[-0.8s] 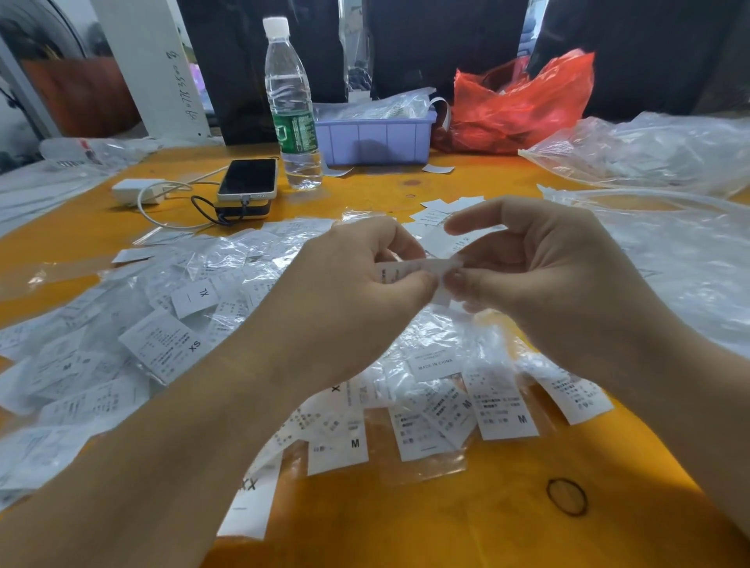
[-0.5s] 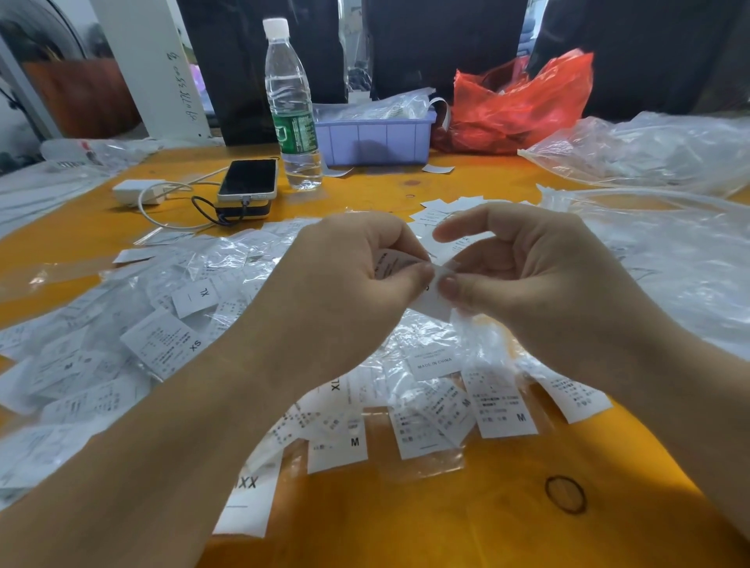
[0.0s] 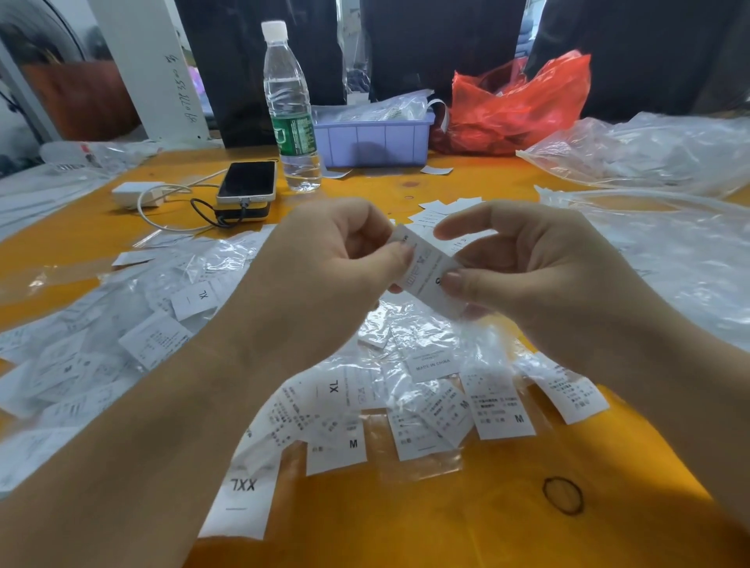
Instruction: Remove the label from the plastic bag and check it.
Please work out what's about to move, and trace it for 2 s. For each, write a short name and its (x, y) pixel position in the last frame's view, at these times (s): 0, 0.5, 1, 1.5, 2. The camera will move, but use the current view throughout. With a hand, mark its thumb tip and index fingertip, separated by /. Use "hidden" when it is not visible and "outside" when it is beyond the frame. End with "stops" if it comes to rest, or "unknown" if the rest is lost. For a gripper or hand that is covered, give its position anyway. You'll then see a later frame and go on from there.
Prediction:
white size S paper label: (429, 272) (444, 279) (447, 279) (472, 295) (467, 302)
left hand: (411, 237)/(407, 259) (419, 258)/(419, 269) (420, 259)/(421, 271) (435, 255)/(444, 269) (443, 277)/(445, 262)
right hand: (437, 279)/(431, 239) (442, 278)/(437, 221) (442, 281)/(440, 225) (441, 272)/(443, 224) (452, 268)/(439, 238)

